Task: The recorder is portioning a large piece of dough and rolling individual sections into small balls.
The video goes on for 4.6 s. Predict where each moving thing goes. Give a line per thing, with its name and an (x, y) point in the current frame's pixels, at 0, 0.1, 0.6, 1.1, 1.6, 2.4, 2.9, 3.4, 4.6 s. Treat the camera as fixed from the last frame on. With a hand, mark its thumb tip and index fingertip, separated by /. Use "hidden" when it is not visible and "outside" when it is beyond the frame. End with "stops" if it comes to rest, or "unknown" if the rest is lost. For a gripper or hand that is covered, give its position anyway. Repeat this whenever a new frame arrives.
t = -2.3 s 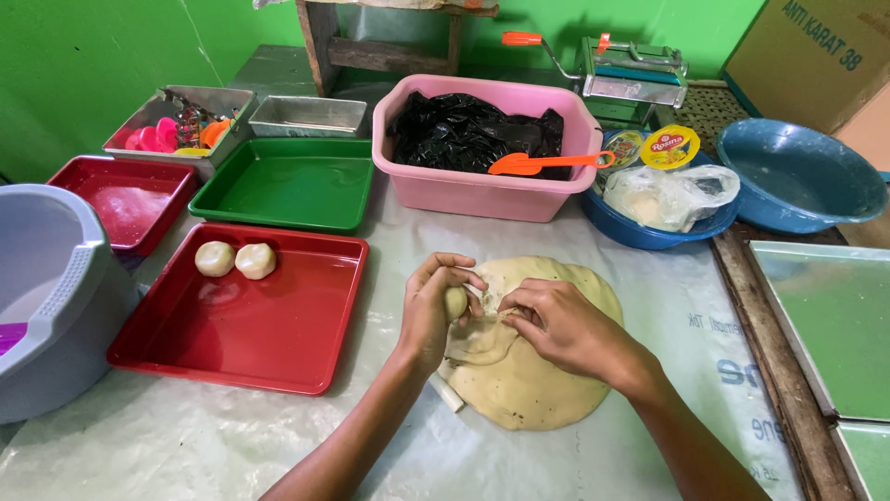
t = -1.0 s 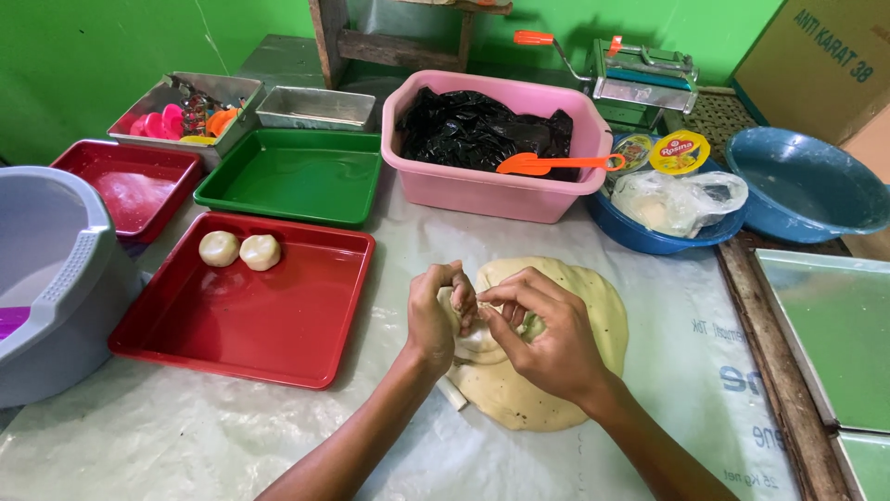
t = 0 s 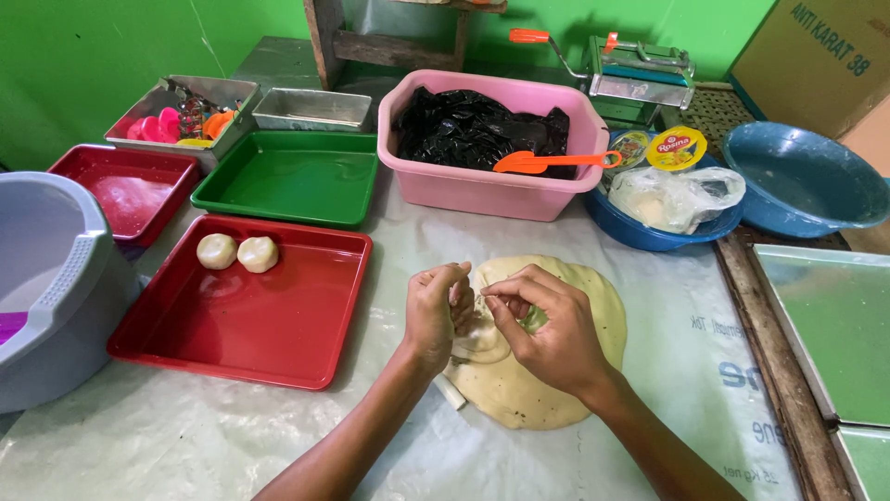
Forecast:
small dough ball: (453, 296) (453, 297) (460, 294) (468, 291) (485, 274) (509, 284) (508, 278) (481, 305) (477, 301)
left hand: (466, 261)/(451, 303) (468, 261)/(450, 302) (470, 261)/(460, 300) (436, 248)/(476, 267) (489, 271)/(473, 231) (504, 283)/(490, 253) (489, 265)/(485, 263) (448, 248)/(520, 267) (490, 265)/(503, 276)
right hand: (489, 301)/(484, 297) (488, 303)/(482, 299) (488, 300)/(483, 285) (487, 309)/(481, 275) (488, 298)/(503, 255) (523, 270)/(520, 251) (507, 288)/(506, 265) (478, 325)/(476, 296) (486, 320)/(483, 279)

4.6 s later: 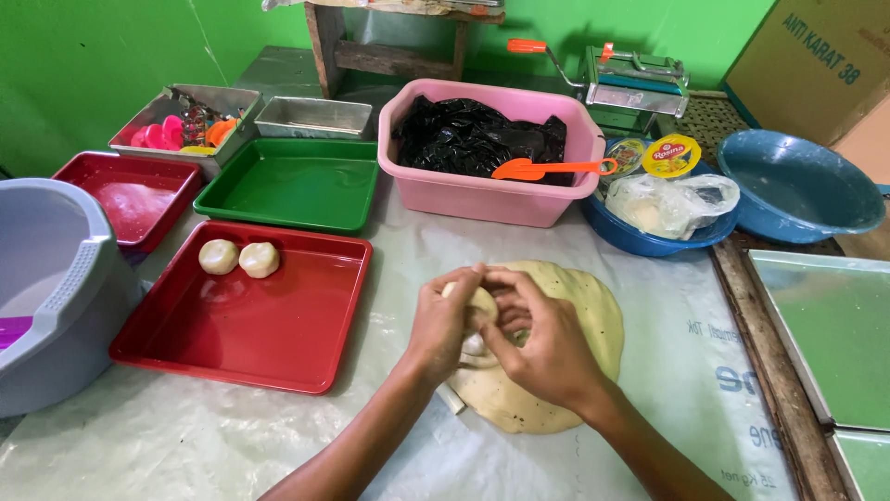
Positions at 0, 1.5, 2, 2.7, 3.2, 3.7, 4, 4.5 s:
small dough ball: (474, 305) hidden (506, 345) (501, 341) (550, 340) (538, 336) (499, 334) (558, 338)
left hand: (487, 269)/(499, 281) (431, 257)/(492, 245) (470, 332)/(487, 237) (476, 338)/(490, 223) (550, 422)/(539, 269) (541, 395)/(507, 245) (481, 372)/(471, 226) (583, 438)/(549, 279)
right hand: (484, 324)/(480, 283) (452, 343)/(453, 307) (530, 308)/(510, 247) (517, 302)/(483, 256) (582, 284)/(540, 219) (575, 313)/(533, 226) (518, 318)/(478, 278) (599, 275)/(540, 222)

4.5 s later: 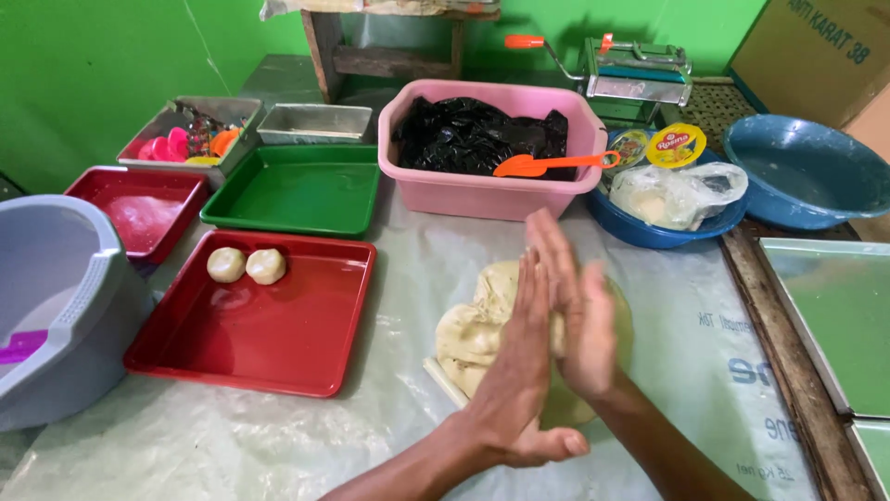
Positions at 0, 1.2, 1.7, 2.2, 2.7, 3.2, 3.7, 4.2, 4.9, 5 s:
small dough ball: (556, 334) (492, 287) (511, 321) (504, 321) (511, 320) stops
left hand: (580, 433)/(545, 275) (505, 280)/(462, 251) (528, 313)/(481, 257) (521, 302)/(477, 259) (525, 321)/(483, 251) (527, 333)/(484, 245) (521, 316)/(487, 256) (523, 312)/(478, 265) (521, 315)/(488, 274) (519, 315)/(488, 276)
right hand: (596, 269)/(537, 217) (481, 320)/(485, 255) (481, 339)/(478, 287) (475, 341)/(474, 298) (482, 342)/(476, 296) (488, 340)/(481, 289) (480, 340)/(483, 311) (486, 334)/(492, 311) stops

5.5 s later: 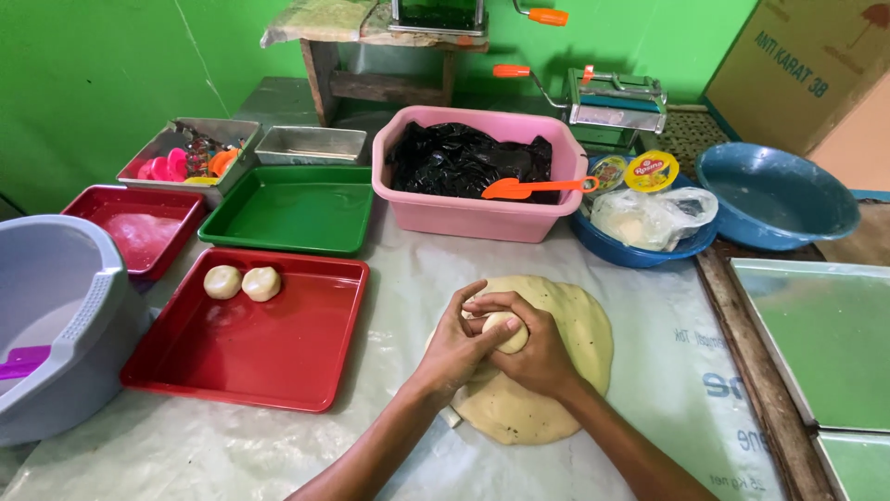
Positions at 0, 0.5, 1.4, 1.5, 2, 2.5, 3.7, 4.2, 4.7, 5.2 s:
small dough ball: (505, 331) (502, 332) (507, 325) (504, 324) (509, 322) (494, 310) (485, 320) (503, 328) stops
left hand: (509, 326)/(480, 287) (505, 322)/(479, 291) (507, 328)/(478, 295) (507, 328)/(478, 296) (515, 331)/(481, 292) (508, 323)/(477, 280) (499, 322)/(466, 279) (503, 325)/(474, 288) (517, 345)/(479, 286) (504, 319)/(483, 280)
right hand: (478, 342)/(475, 308) (476, 348)/(468, 320) (481, 336)/(483, 318) (480, 334)/(482, 317) (483, 334)/(487, 311) (486, 338)/(490, 290) (478, 345)/(477, 308) (477, 338)/(472, 313) (488, 335)/(488, 317) (479, 339)/(476, 318)

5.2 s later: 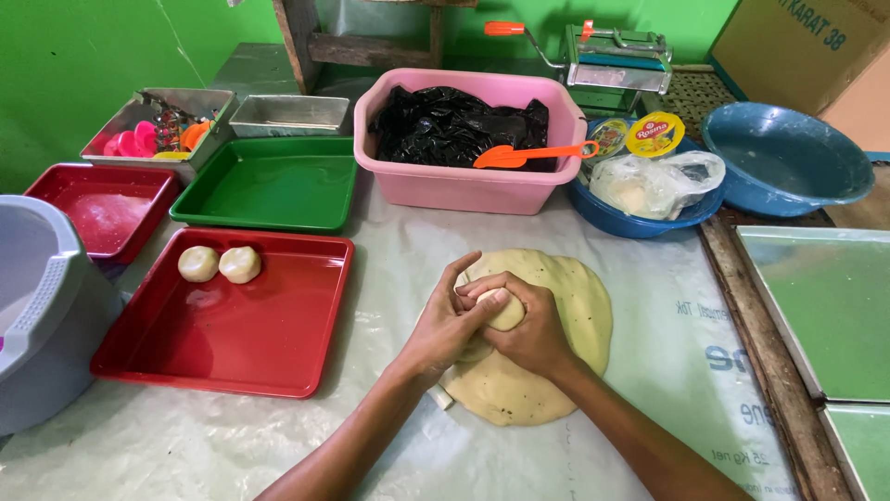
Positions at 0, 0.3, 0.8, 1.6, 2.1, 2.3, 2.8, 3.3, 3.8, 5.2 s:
small dough ball: (501, 309) (486, 298) (484, 288) (470, 303) (476, 308) (477, 307) (475, 304) (465, 293) (481, 287) (492, 307)
left hand: (497, 299)/(475, 257) (486, 286)/(460, 248) (516, 318)/(493, 259) (508, 323)/(494, 306) (510, 329)/(501, 315) (512, 328)/(502, 309) (518, 325)/(502, 305) (511, 314)/(497, 288) (483, 269)/(500, 286) (496, 304)/(499, 307)
right hand: (471, 320)/(467, 298) (466, 329)/(468, 277) (476, 299)/(481, 264) (480, 300)/(454, 284) (484, 298)/(455, 281) (491, 300)/(460, 278) (489, 302)/(467, 272) (476, 315)/(465, 271) (470, 302)/(475, 266) (466, 326)/(470, 276)

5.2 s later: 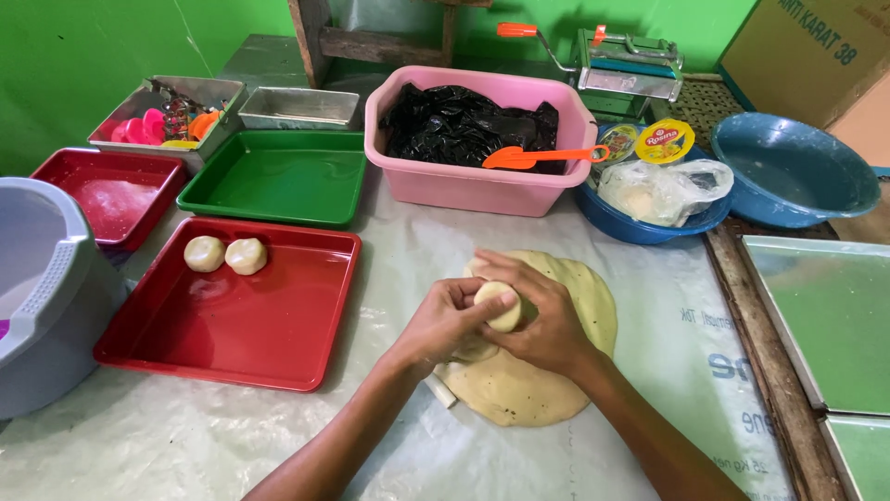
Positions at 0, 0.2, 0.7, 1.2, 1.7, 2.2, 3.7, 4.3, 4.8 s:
small dough ball: (498, 306) (506, 301) (511, 307) (510, 306) (506, 309) (489, 290) (480, 307) (478, 294) (491, 287)
left hand: (502, 302)/(504, 306) (519, 319)/(514, 293) (512, 309)/(509, 289) (521, 319)/(495, 268) (505, 307)/(484, 267) (517, 322)/(497, 256) (511, 327)/(496, 317) (522, 310)/(502, 275) (493, 278)/(479, 253)
right hand: (471, 325)/(477, 274) (483, 304)/(484, 278) (479, 312)/(480, 291) (475, 308)/(482, 296) (480, 313)/(478, 296) (485, 308)/(484, 262) (485, 300)/(465, 286) (466, 320)/(472, 268) (470, 307)/(485, 250)

